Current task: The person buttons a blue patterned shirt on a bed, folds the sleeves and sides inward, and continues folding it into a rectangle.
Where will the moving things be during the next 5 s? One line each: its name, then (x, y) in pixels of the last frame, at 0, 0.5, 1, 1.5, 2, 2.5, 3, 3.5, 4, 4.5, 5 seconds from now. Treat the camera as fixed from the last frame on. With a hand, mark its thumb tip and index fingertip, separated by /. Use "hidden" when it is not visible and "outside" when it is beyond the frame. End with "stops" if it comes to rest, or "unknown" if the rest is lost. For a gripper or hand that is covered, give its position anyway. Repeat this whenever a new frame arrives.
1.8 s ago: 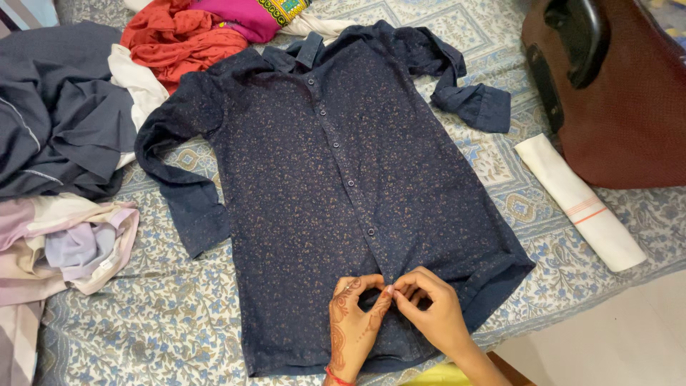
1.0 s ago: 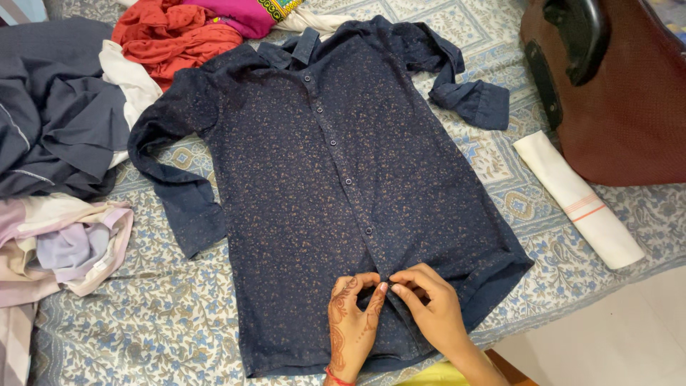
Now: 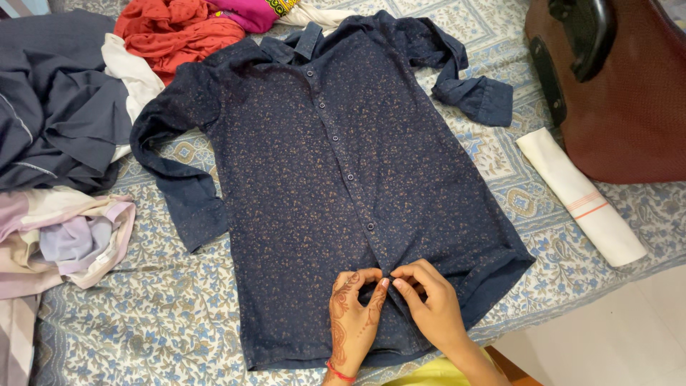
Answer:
navy blue patterned shirt: (352, 187) (349, 187) (348, 186) (344, 166) (345, 165) (343, 160) (338, 166) (320, 162) (308, 179) (323, 172) outside
left hand: (385, 282)/(379, 276) (382, 289)/(377, 276) (299, 288)/(261, 259) (341, 272)/(321, 231) (328, 183)/(325, 180) (359, 63)/(355, 41) (361, 52)/(363, 14) (257, 82)/(249, 62) (181, 179)/(164, 164) (211, 144)/(216, 141) (157, 16)/outside
right hand: (396, 282)/(395, 275) (405, 283)/(403, 274) (457, 225)/(504, 198) (372, 254)/(405, 219) (381, 252)/(397, 220) (381, 259)/(389, 235) (372, 260)/(375, 237) (383, 259)/(390, 233) (402, 195)/(401, 173) (385, 142)/(378, 112) outside

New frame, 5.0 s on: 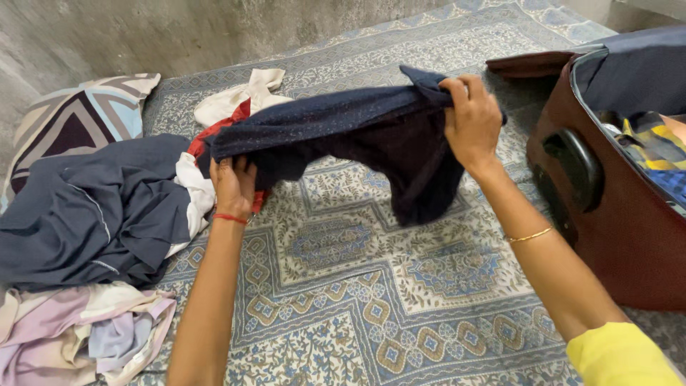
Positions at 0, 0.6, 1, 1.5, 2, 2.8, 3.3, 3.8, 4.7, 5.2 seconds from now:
navy blue patterned shirt: (354, 129) (344, 232) (350, 281) (352, 309) (358, 299) (355, 307) (355, 309) (362, 304) (366, 300) (361, 290)
left hand: (229, 154)/(227, 143) (206, 297)/(208, 276) (186, 383)/(188, 353) (218, 369)/(223, 335) (318, 220)/(318, 208) (308, 218)/(306, 203) (309, 217)/(307, 202) (312, 216)/(306, 202) (311, 205)/(304, 204) (310, 193)/(301, 193)
right hand: (451, 108)/(444, 85) (462, 252)/(448, 238) (500, 355)/(475, 333) (461, 336)/(447, 319) (428, 193)/(423, 180) (417, 236)/(409, 221) (399, 268)/(408, 260) (445, 205)/(451, 183) (430, 193)/(432, 183) (436, 161)/(445, 156)

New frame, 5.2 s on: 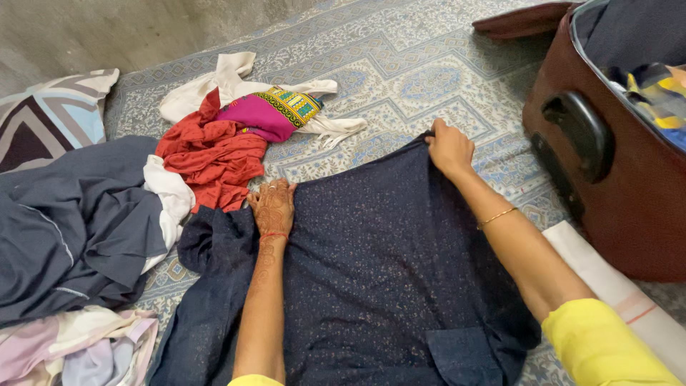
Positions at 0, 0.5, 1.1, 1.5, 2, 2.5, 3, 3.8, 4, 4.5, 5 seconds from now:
navy blue patterned shirt: (359, 284) (352, 276) (353, 277) (353, 277) (349, 271) (349, 278) (343, 280) stops
left hand: (294, 187)/(285, 187) (294, 185)/(282, 186) (356, 214)/(341, 190) (356, 232)/(342, 204) (481, 279)/(468, 262) (502, 297)/(471, 263) (473, 285)/(441, 259) (443, 279)/(418, 258) stops
right hand: (428, 138)/(437, 131) (420, 141)/(433, 139) (396, 192)/(403, 168) (430, 211)/(437, 184) (495, 227)/(508, 216) (475, 243)/(466, 225) (504, 225)/(507, 206) (529, 229)/(541, 248) (520, 231)/(522, 228) (520, 227)/(529, 216) (517, 216)/(526, 214)

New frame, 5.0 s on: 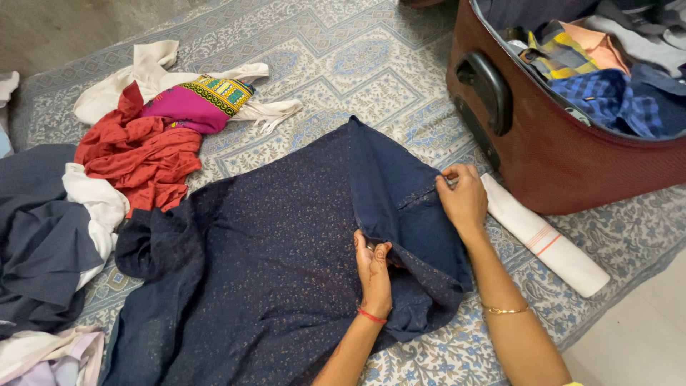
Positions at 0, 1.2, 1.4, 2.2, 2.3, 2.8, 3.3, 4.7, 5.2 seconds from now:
navy blue patterned shirt: (289, 261) (295, 265) (290, 263) (298, 257) (297, 257) (298, 252) (294, 248) (287, 276) (281, 280)
left hand: (382, 245)/(360, 227) (434, 244)/(421, 206) (437, 229)/(431, 191) (399, 154)/(383, 131) (398, 153)/(379, 131) (445, 194)/(452, 178) (453, 208)/(464, 203) outside/(255, 362) outside
right hand: (438, 178)/(446, 176) (487, 311)/(491, 303) (485, 317)/(488, 295) (495, 323)/(490, 300) (499, 323)/(494, 303) (485, 314)/(496, 306) (484, 316)/(496, 310) (340, 294)/(324, 271) (351, 361)/(343, 330)

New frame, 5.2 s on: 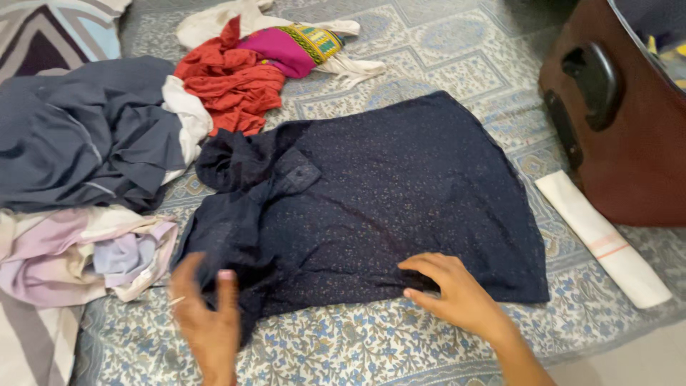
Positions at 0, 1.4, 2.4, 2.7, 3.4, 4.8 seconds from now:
left hand: (227, 273)/(204, 259) (323, 358)/(328, 324) (391, 270)/(378, 231) (399, 268)/(388, 229) (393, 272)/(381, 234) (325, 209)/(299, 186)
right hand: (407, 292)/(402, 265) (541, 312)/(513, 286) (403, 265)/(408, 222) (431, 222)/(442, 185) (512, 172)/(520, 166) (446, 176)/(468, 151)

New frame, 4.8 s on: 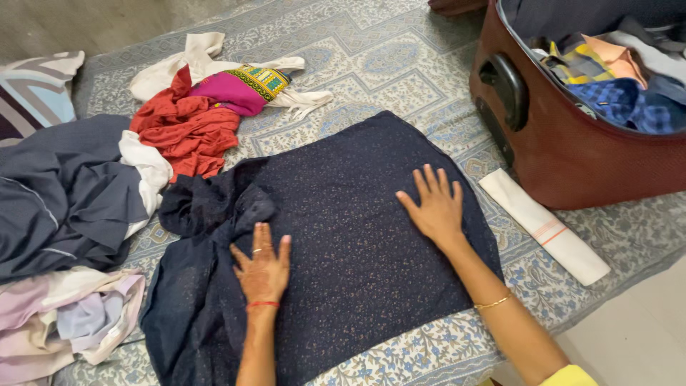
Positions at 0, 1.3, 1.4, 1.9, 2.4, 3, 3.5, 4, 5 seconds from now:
left hand: (290, 243)/(262, 224) (300, 188)/(276, 174) (297, 186)/(274, 170) (285, 168)/(258, 166) (282, 170)/(264, 161) (319, 234)/(300, 211) (354, 274)/(341, 244) (341, 300)/(325, 267) (259, 353)/(257, 338)
right hand: (399, 195)/(417, 170) (353, 181)/(358, 158) (356, 171)/(363, 148) (358, 146)/(363, 127) (362, 139)/(374, 120) (389, 207)/(399, 178) (363, 264)/(373, 230) (427, 255)/(443, 227) (313, 329)/(306, 293)

